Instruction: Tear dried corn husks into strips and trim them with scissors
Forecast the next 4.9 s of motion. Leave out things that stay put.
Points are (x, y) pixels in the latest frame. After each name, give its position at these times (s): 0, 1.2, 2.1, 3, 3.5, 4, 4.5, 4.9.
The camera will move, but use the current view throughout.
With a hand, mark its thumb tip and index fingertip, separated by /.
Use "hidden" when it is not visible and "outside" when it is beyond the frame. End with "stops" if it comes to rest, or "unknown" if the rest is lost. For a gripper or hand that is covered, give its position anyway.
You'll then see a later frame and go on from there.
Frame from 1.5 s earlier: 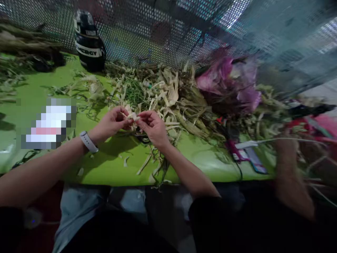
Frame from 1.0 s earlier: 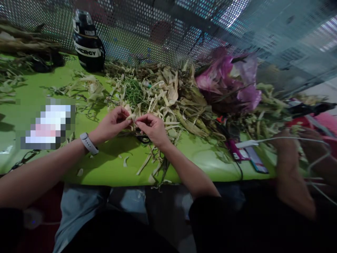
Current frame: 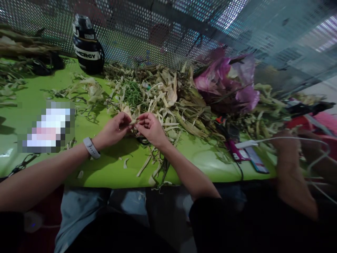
knotted pale corn husk strips: (133, 124) (139, 135) (139, 131) (133, 122) (136, 125) (133, 124) (134, 121) (133, 119)
left hand: (134, 128)/(129, 124) (139, 145)/(132, 147) (141, 133)/(136, 140) (137, 126)/(133, 136) (137, 127)/(134, 135) (133, 122)/(129, 125) (132, 118)/(134, 119) (134, 122)/(138, 109)
right hand: (133, 125)/(139, 120) (136, 122)/(139, 125) (139, 120)/(145, 131) (139, 122)/(145, 132) (145, 117)/(146, 132) (136, 131)/(140, 136) (138, 128)/(140, 132) (138, 118)/(137, 124)

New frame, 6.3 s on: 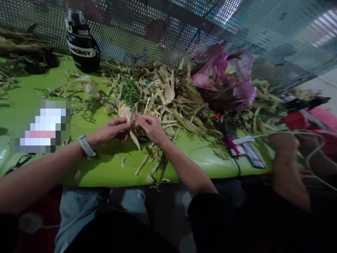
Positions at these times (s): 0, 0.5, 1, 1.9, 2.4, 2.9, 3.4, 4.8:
knotted pale corn husk strips: (133, 127) (135, 130) (130, 122) (127, 116) (126, 119) (133, 131) stops
left hand: (134, 126)/(130, 132) (137, 128)/(129, 140) (134, 124)/(127, 128) (129, 116)/(128, 117) (125, 113)/(125, 115) (137, 129)/(127, 136) (135, 128)/(133, 137) (137, 132)/(132, 138)
right hand: (135, 116)/(141, 128) (138, 114)/(142, 126) (136, 116)/(141, 125) (128, 129)/(136, 139) (135, 126)/(142, 137) (135, 117)/(139, 130) (138, 114)/(130, 120) (135, 116)/(138, 124)

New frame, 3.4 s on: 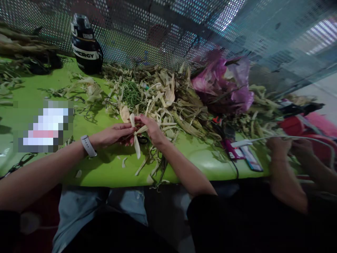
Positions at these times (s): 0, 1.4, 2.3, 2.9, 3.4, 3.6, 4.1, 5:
knotted pale corn husk strips: (135, 131) (137, 133) (131, 116) (128, 117) (130, 119) (132, 120) (135, 123) (131, 124)
left hand: (137, 129)/(134, 138) (139, 133)/(134, 139) (130, 117)/(130, 115) (129, 119)/(124, 115) (130, 117)/(129, 118) (132, 119)/(132, 120) (131, 119)/(133, 124) (130, 116)/(125, 126)
right hand: (140, 116)/(132, 121) (137, 117)/(139, 125) (131, 122)/(131, 132) (128, 127)/(130, 134) (132, 125)/(135, 131) (137, 118)/(137, 124) (140, 115)/(141, 125) (135, 124)/(136, 135)

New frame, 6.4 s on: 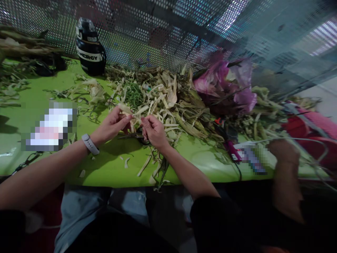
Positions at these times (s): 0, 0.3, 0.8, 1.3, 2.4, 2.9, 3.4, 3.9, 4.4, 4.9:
knotted pale corn husk strips: (135, 117) (135, 119) (137, 125) (139, 128) (131, 116) (134, 120) (134, 123) (134, 124) (137, 121) (137, 117)
left hand: (134, 119)/(132, 118) (132, 118)/(132, 116) (138, 126)/(137, 130) (139, 126)/(137, 132) (136, 119)/(137, 122) (138, 125)/(137, 131) (133, 131)/(134, 135) (134, 129)/(134, 134) (135, 127)/(135, 130) (136, 123)/(136, 122)
right hand: (142, 119)/(143, 127) (145, 114)/(141, 127) (140, 119)/(144, 130) (146, 114)/(145, 127) (130, 131)/(133, 138) (140, 115)/(142, 132) (142, 113)/(143, 130) (134, 122)/(138, 133) (139, 117)/(141, 132) (141, 116)/(142, 129)

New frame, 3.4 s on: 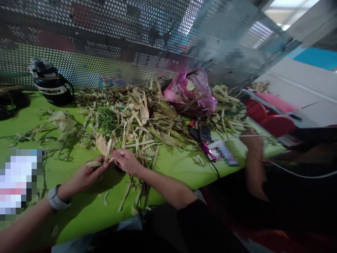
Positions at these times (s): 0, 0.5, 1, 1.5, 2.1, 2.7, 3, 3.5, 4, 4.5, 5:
knotted pale corn husk strips: (107, 159) (106, 161) (109, 157) (108, 153) (107, 156) (106, 147) (100, 155) (102, 154) (97, 153) (103, 156) (106, 154)
left hand: (107, 167)/(110, 169) (107, 166)/(109, 170) (107, 165)/(110, 165) (105, 164)/(109, 158) (104, 161)/(105, 163) (91, 150)/(97, 147) (100, 156)/(103, 152) (96, 154)/(97, 149) (98, 154)/(96, 148) (104, 161)/(105, 154) (104, 163)/(107, 151)
right hand: (110, 151)/(117, 164) (104, 162)/(112, 169) (109, 154)/(117, 164) (111, 153)/(117, 162) (110, 154)/(114, 161) (114, 150)/(109, 151) (104, 162)/(103, 164) (110, 156)/(111, 158) (105, 167)/(105, 165) (107, 161)/(107, 158) (107, 157)/(110, 155)

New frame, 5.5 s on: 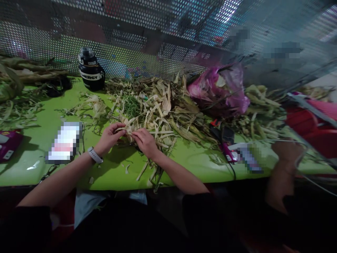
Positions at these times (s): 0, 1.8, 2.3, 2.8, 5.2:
pink plastic bag of husks: (218, 91) (218, 91) (218, 91) (227, 84) hidden
left hand: (128, 132)/(127, 128) (131, 133)/(128, 130) (131, 134)/(129, 131) (131, 135)/(129, 131) (134, 137)/(131, 133)
right hand: (133, 136)/(131, 134) (180, 93)/(184, 90) (162, 97)/(166, 98) (188, 81)/(199, 77) unknown

